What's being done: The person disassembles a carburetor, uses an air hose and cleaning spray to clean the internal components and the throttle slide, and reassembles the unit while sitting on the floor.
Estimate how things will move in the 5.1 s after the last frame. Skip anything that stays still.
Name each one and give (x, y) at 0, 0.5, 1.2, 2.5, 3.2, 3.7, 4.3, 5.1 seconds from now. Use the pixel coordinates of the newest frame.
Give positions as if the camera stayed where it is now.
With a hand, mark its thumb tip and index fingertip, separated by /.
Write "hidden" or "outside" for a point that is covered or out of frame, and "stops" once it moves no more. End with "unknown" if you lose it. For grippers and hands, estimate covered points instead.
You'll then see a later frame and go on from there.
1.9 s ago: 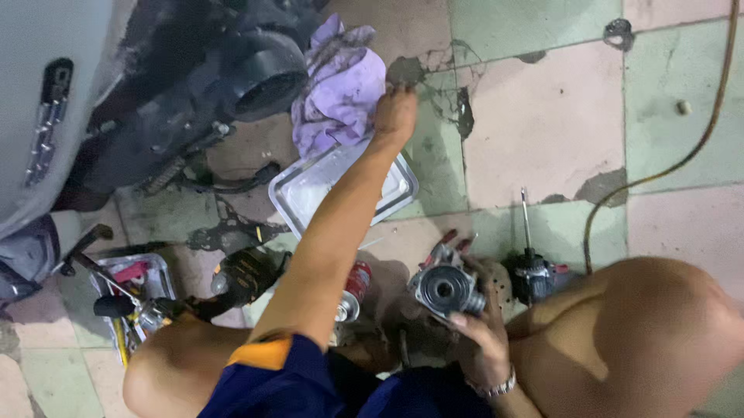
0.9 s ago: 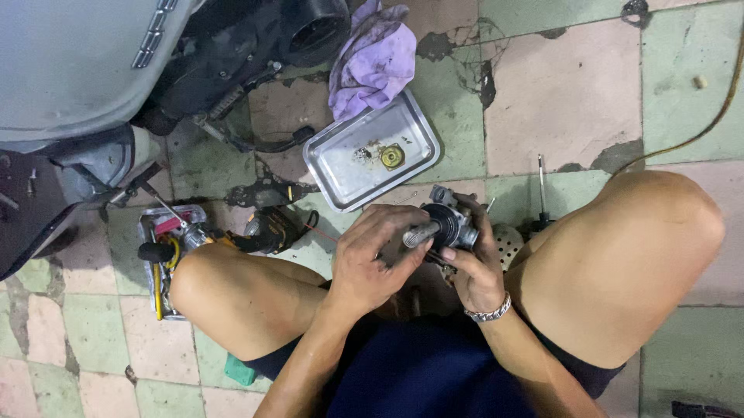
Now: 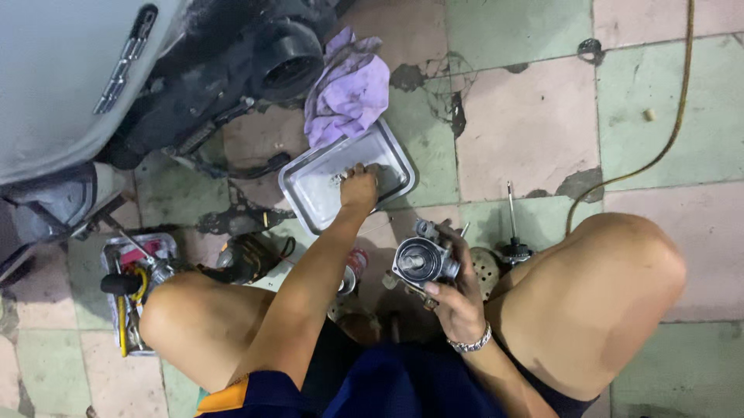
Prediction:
long coil spring: (410, 262) (401, 251) (398, 255) hidden hidden hidden hidden hidden
round brass carburetor cap: (369, 187) (369, 197) (377, 251) (405, 268) (393, 249) (387, 258) (398, 262) (410, 268)
left hand: (374, 179)/(375, 167) (338, 195)/(361, 174) (349, 268)/(388, 230) (406, 288)/(409, 249) (395, 267)/(391, 227) (387, 275)/(384, 233) (396, 281)/(397, 244) (412, 290)/(410, 253)
right hand: (430, 287)/(440, 228) (424, 286)/(435, 230) (421, 286)/(431, 233) (425, 280)/(434, 232) (419, 281)/(430, 232) (419, 281)/(430, 234) (414, 283)/(424, 235) (424, 282)/(425, 238)

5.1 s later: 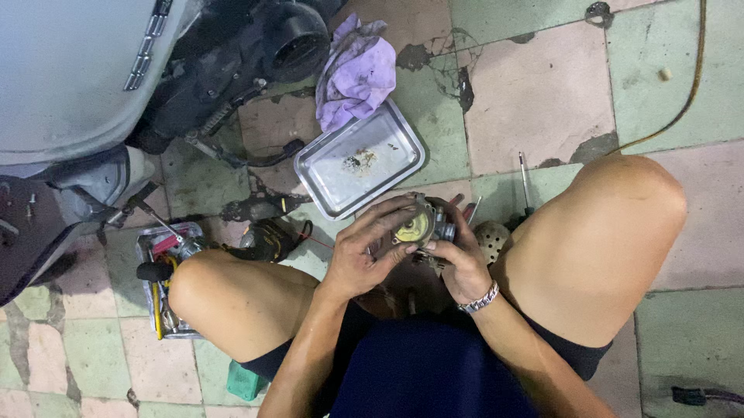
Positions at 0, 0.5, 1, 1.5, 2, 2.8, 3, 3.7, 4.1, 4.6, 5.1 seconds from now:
metal carburetor body: (428, 226) (428, 228) (427, 231) (440, 218) (453, 210) (434, 226) (435, 228) (443, 222) (440, 222) (421, 243) (421, 247)
round brass carburetor cap: (413, 224) (413, 227) (415, 234) (438, 218) (450, 209) (426, 229) (426, 232) (440, 224) (433, 223) (408, 248) (408, 252)
small dark screw: (392, 145) (392, 145) (392, 145) hidden hidden (404, 247) (405, 248) hidden hidden hidden hidden
small dark screw: (395, 147) (395, 147) (395, 147) (395, 147) (395, 147) (395, 147) (395, 147) hidden hidden (421, 223) (426, 231)
left hand: (417, 248)/(413, 211) (413, 253)/(415, 217) (417, 261)/(418, 222) (388, 144)/(393, 138) (402, 150)/(399, 147) (402, 244)/(401, 239) (403, 246)/(402, 240) (390, 146)/(387, 139) (399, 142)/(399, 142) (420, 231)/(423, 220) (422, 235)/(423, 208)
right hand: (430, 244)/(430, 204) (441, 242)/(431, 202) (421, 246)/(430, 208) (443, 228)/(448, 190) (456, 218)/(466, 179) (424, 242)/(444, 193) (427, 244)/(443, 195) (443, 233)/(457, 192) (437, 234)/(451, 193) (413, 258)/(425, 214) (414, 260)/(425, 216)

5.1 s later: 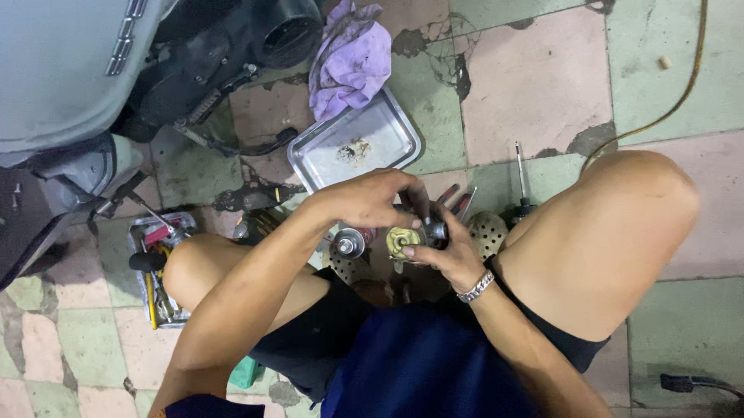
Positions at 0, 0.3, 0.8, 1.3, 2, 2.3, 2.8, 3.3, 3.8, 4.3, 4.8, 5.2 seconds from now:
metal carburetor body: (416, 238) (412, 244) (413, 243) (413, 246) (398, 265) (376, 262) (380, 210) (430, 154) (424, 139) (428, 144) stops
round brass carburetor cap: (402, 243) (400, 251) (405, 252) (409, 251) (400, 276) (377, 272) (377, 213) (430, 156) (432, 148) (434, 151) (435, 156) (436, 158)
black and red cordless driver: (523, 209) (523, 209) (523, 209) (523, 209) (523, 209) (523, 209) (523, 209) (514, 208) (552, 241) (540, 231) (534, 238) (536, 237)
left hand: (416, 226)/(418, 198) (407, 236)/(412, 224) (401, 245)/(405, 222) (409, 277)/(402, 232) (400, 291)/(400, 240) (379, 285)/(379, 237) (379, 212)/(388, 199) (432, 157)/(431, 146) (438, 152)/(412, 125) (441, 155)/(419, 125) (443, 163)/(416, 128) (443, 166)/(420, 129)
right hand: (408, 251)/(421, 206) (405, 262)/(416, 213) (409, 250)/(411, 213) (411, 250)/(408, 215) (403, 275)/(402, 212) (379, 274)/(384, 205) (472, 222)/(478, 173) (530, 220)/(527, 182) (473, 236)/(492, 198) (422, 228)/(432, 191) (416, 224)/(424, 190) (415, 222)/(422, 190)

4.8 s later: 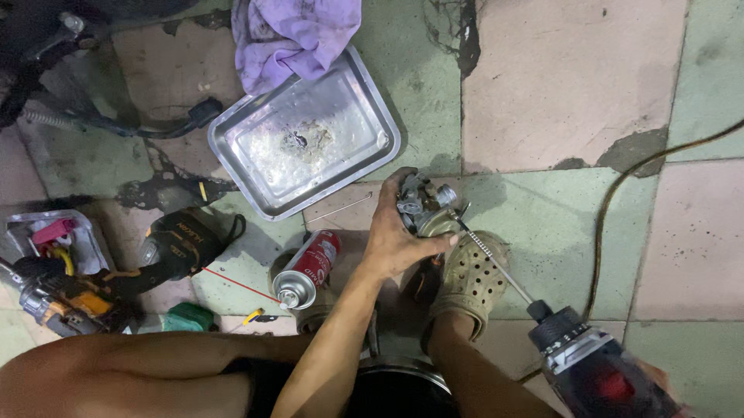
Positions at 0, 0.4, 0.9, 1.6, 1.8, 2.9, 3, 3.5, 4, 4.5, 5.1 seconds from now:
metal carburetor body: (427, 207) (430, 208) (428, 209) (427, 207) (419, 203) (388, 297) (370, 338) outside outside outside outside
round brass carburetor cap: (438, 224) (441, 225) (438, 227) (429, 208) (419, 202) (373, 303) (349, 344) outside outside outside (472, 411)
black and red cordless driver: (599, 374) (601, 372) (592, 371) (614, 353) (587, 320) (545, 250) stops
round metal stool: (399, 379) (399, 379) (399, 379) (399, 379) (399, 379) (399, 379) (400, 371) outside outside outside (486, 378)
left hand: (452, 241)/(407, 170) (452, 244)/(413, 171) (449, 246)/(412, 175) (433, 208)/(423, 182) (425, 202)/(421, 181) (371, 302)/(378, 282) (341, 341)/(350, 322) outside outside outside (482, 412)/(480, 399)
right hand: (410, 325)/(421, 271) (408, 325)/(418, 272) (519, 325)/(548, 280) (563, 332)/(597, 298) (557, 328)/(598, 294) (554, 325)/(613, 321) (493, 327)/(529, 316) outside outside outside (466, 407)/(461, 403)

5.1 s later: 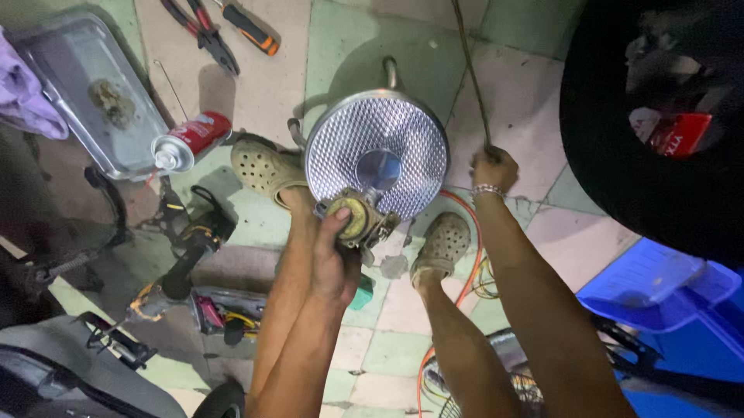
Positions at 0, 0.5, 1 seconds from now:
metal carburetor body: (357, 222) (366, 181) (228, 218)
round brass carburetor cap: (348, 218) (356, 183) (228, 221)
left hand: (341, 212)/(353, 194) (349, 176)/(360, 164) (207, 226)/(223, 184)
right hand: (481, 147)/(482, 148) (489, 136)/(497, 140) (420, 191)/(419, 183)

